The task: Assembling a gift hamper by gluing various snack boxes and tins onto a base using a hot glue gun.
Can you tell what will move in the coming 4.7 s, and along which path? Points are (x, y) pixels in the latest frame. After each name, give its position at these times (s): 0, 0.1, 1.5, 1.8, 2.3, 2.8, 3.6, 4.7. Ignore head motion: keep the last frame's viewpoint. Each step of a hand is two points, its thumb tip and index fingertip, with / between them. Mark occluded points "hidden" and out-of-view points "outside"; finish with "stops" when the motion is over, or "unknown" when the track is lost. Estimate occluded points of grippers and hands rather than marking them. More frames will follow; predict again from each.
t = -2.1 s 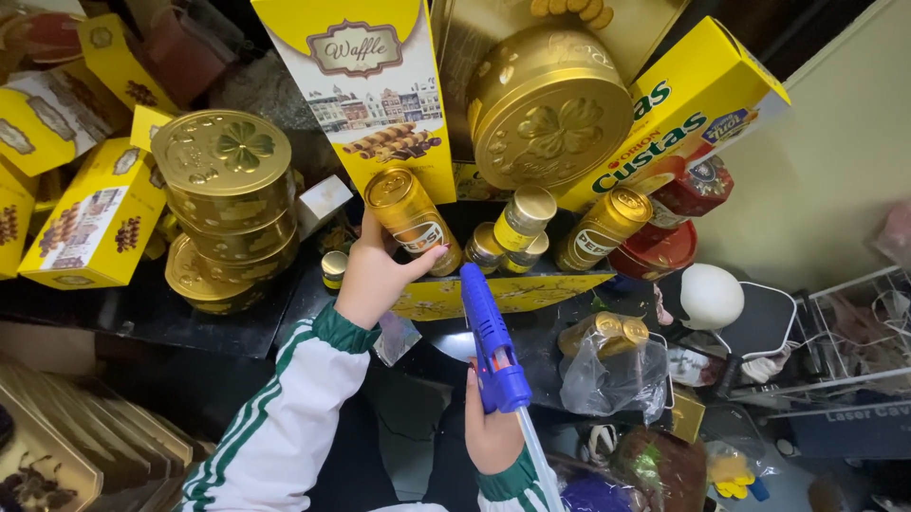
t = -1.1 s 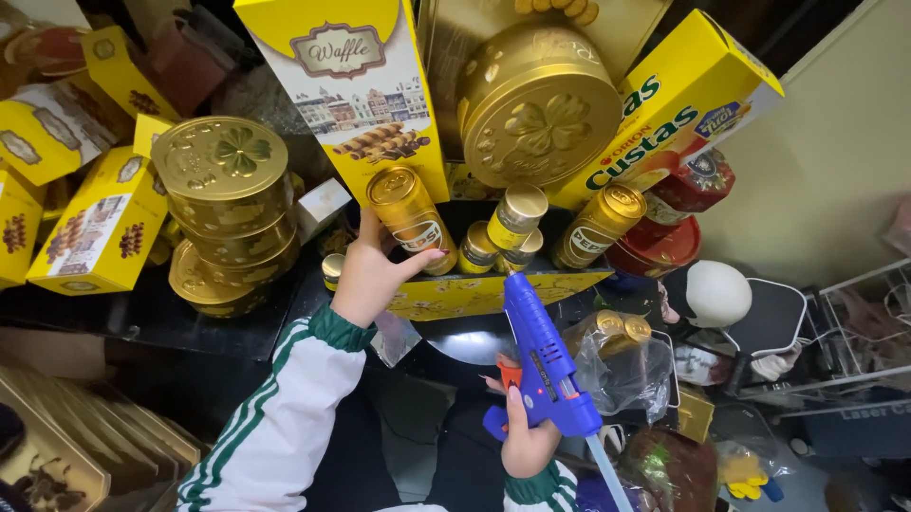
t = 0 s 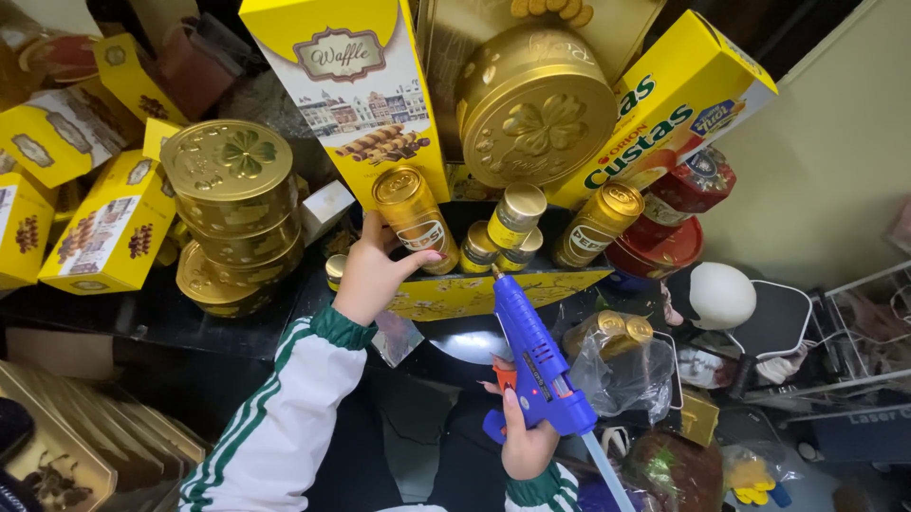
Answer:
blue hot glue gun: (538, 361) (538, 361) (533, 364) (533, 366) (529, 365) (547, 366) (569, 349) (550, 453)
gold Pepsi can: (416, 220) (416, 220) (417, 221) (416, 222) (418, 221) (419, 222) (420, 225) (523, 298)
left hand: (440, 255)/(400, 217) (440, 254)/(401, 222) (444, 256)/(405, 219) (443, 257)/(405, 221) (445, 257)/(403, 214) (441, 255)/(407, 214) (441, 256)/(386, 203) (502, 394)/(482, 323)
right hand: (507, 389)/(511, 372) (507, 390)/(511, 371) (505, 395)/(507, 371) (505, 394)/(506, 369) (503, 397)/(504, 372) (517, 394)/(517, 370) (539, 381)/(542, 357) (523, 494)/(542, 456)

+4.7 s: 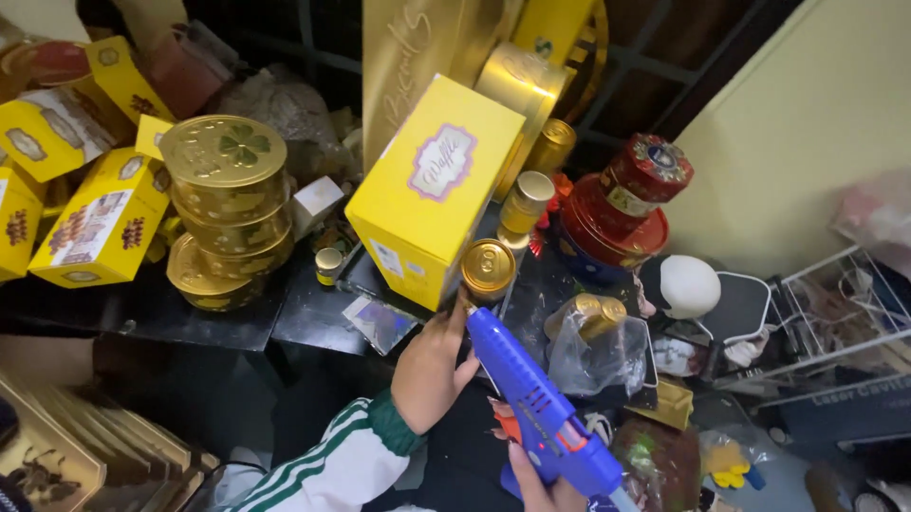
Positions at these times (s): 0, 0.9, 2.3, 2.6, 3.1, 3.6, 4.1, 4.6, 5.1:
blue hot glue gun: (534, 405) (504, 394) (499, 392) (518, 403) (618, 318) (609, 285) (595, 286) (617, 325) (621, 373)
gift hamper with yellow floral base: (463, 256) (461, 271) (465, 275) (464, 276) (471, 282) (466, 267) (460, 269) (460, 265) (473, 275)
gold Pepsi can: (487, 270) (487, 270) (487, 270) (487, 270) (487, 270) (487, 270) (487, 270) (487, 270) (455, 260)
left hand: (488, 354)/(468, 287) (512, 359)/(500, 343) (525, 367)/(508, 330) (513, 385)/(514, 356) (454, 356)/(409, 303) (460, 333)/(435, 291) (454, 332)/(430, 292) (453, 319)/(394, 266) (464, 295)/(320, 239)
right hand: (511, 442)/(527, 410) (482, 427)/(522, 403) (473, 428)/(517, 410) (486, 437)/(534, 425) (600, 331)/(585, 305) (586, 327)/(549, 269) (573, 325)/(551, 271) (586, 359)/(569, 311) (595, 401)/(571, 371)

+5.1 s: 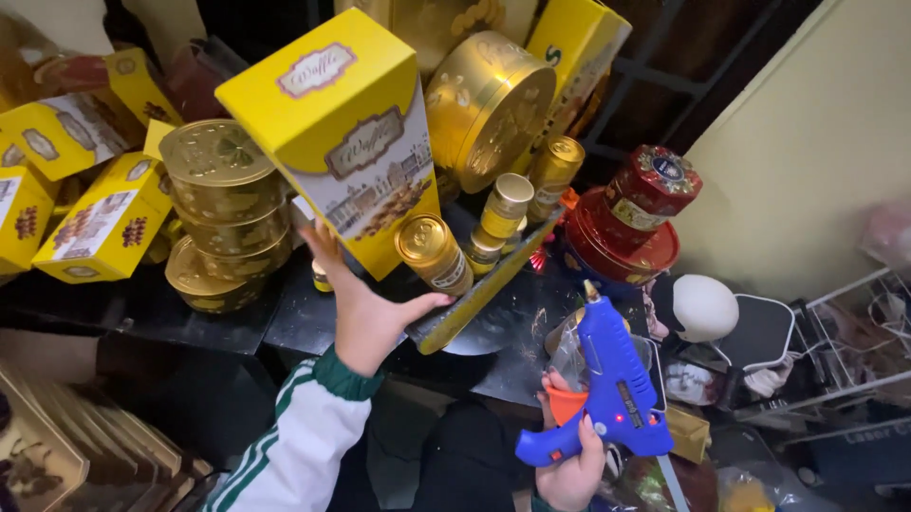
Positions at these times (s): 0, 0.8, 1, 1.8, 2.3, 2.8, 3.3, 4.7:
blue hot glue gun: (616, 388) (598, 385) (597, 385) (596, 390) (590, 390) (589, 392) (591, 393) (567, 362)
gift hamper with yellow floral base: (455, 274) (461, 264) (462, 264) (462, 265) (462, 265) (462, 265) (462, 265) (449, 251)
gold Pepsi can: (434, 256) (408, 221) (408, 220) (408, 221) (407, 220) (406, 220) (407, 219) (508, 275)
left hand: (445, 295)/(298, 230) (419, 216)/(283, 144) (420, 217)/(289, 142) (421, 215)/(292, 141) (420, 213)/(292, 138) (419, 211)/(292, 136) (422, 211)/(292, 138) (293, 171)/(284, 128)
right hand: (587, 416)/(564, 385) (574, 413)/(562, 387) (572, 416)/(558, 391) (572, 421)/(562, 396) (571, 422)/(554, 401) (569, 425)/(563, 398) (571, 425)/(571, 399) (550, 395)/(555, 373)

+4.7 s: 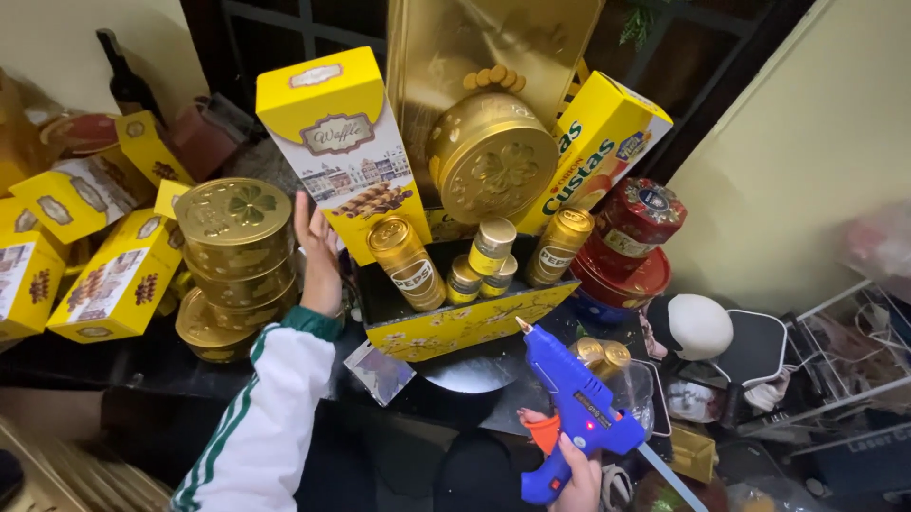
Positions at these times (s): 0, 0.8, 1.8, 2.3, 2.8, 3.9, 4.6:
blue hot glue gun: (575, 401) (489, 436) (508, 448) (522, 443) (499, 442) (525, 442) (611, 344)
left hand: (310, 239)/(297, 194) (363, 321)/(329, 278) (439, 373)/(428, 347) (438, 372)/(426, 346) (436, 374)/(426, 353) (437, 375)/(428, 350) (429, 378)/(425, 365)
right hand: (561, 436)/(564, 412) (473, 479)/(462, 449) (483, 484)/(524, 462) (510, 488)/(532, 464) (476, 479)/(512, 453) (494, 482)/(527, 466) (583, 382)/(543, 321)

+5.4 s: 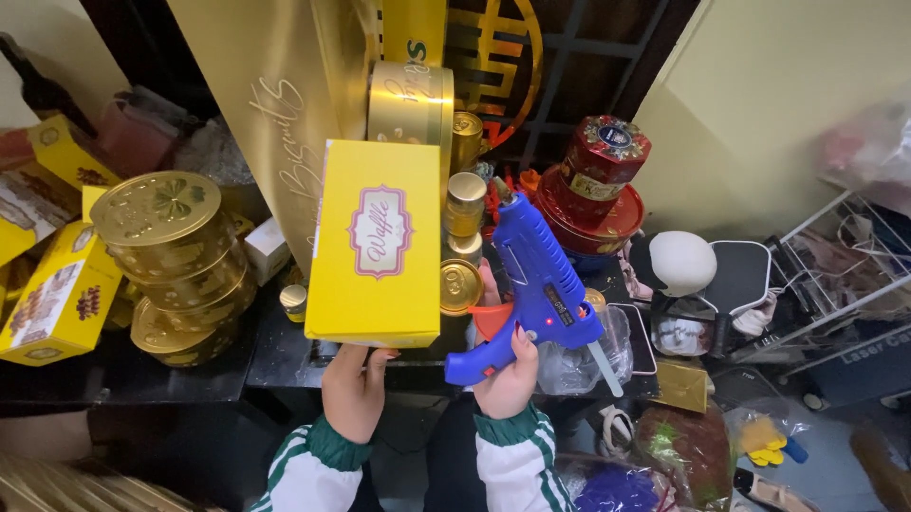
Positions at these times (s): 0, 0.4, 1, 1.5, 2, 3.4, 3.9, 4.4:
blue hot glue gun: (542, 282) (567, 306) (589, 362) (572, 341) (593, 338) (596, 349) (610, 344) (597, 344)
gift hamper with yellow floral base: (413, 277) (406, 276) (410, 276) (414, 267) stops
left hand: (394, 352)/(385, 327) (366, 341)/(365, 328) (373, 369)/(301, 325) (349, 316)/(333, 292) (312, 262)/(310, 259) (290, 240)/(306, 239) outside outside
right hand: (520, 327)/(502, 279) (541, 354)/(519, 299) (577, 397)/(547, 377) (552, 370)/(535, 350) (571, 366)/(561, 346) (572, 377)/(569, 363) (588, 376)/(566, 359) (577, 377)/(555, 360)

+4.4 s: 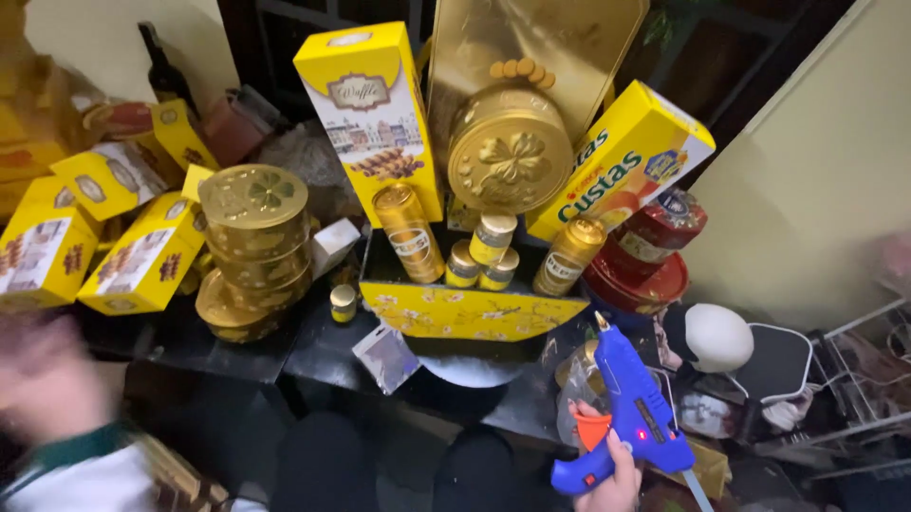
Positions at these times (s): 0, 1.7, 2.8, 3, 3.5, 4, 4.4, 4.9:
blue hot glue gun: (635, 407) (627, 402) (670, 436) (665, 435) (666, 438) (670, 442) (666, 441) (683, 438)
gold Pepsi can: (568, 256) (568, 256) (568, 256) (568, 256) (568, 256) (599, 249) (617, 264) (614, 260)
left hand: (63, 323)/(41, 309) (109, 430)/(95, 399) (458, 307)/(463, 294) (453, 303)/(460, 289) (457, 304)/(457, 286) (579, 291)/(551, 248) (549, 281)/(567, 248) (551, 286)/(554, 244)
right hand: (610, 435)/(588, 413) (602, 425)/(584, 405) (644, 457)/(624, 435) (639, 455)/(617, 434) (640, 456)/(622, 436) (642, 463)/(620, 440) (638, 461)/(616, 440) (650, 455)/(643, 431)

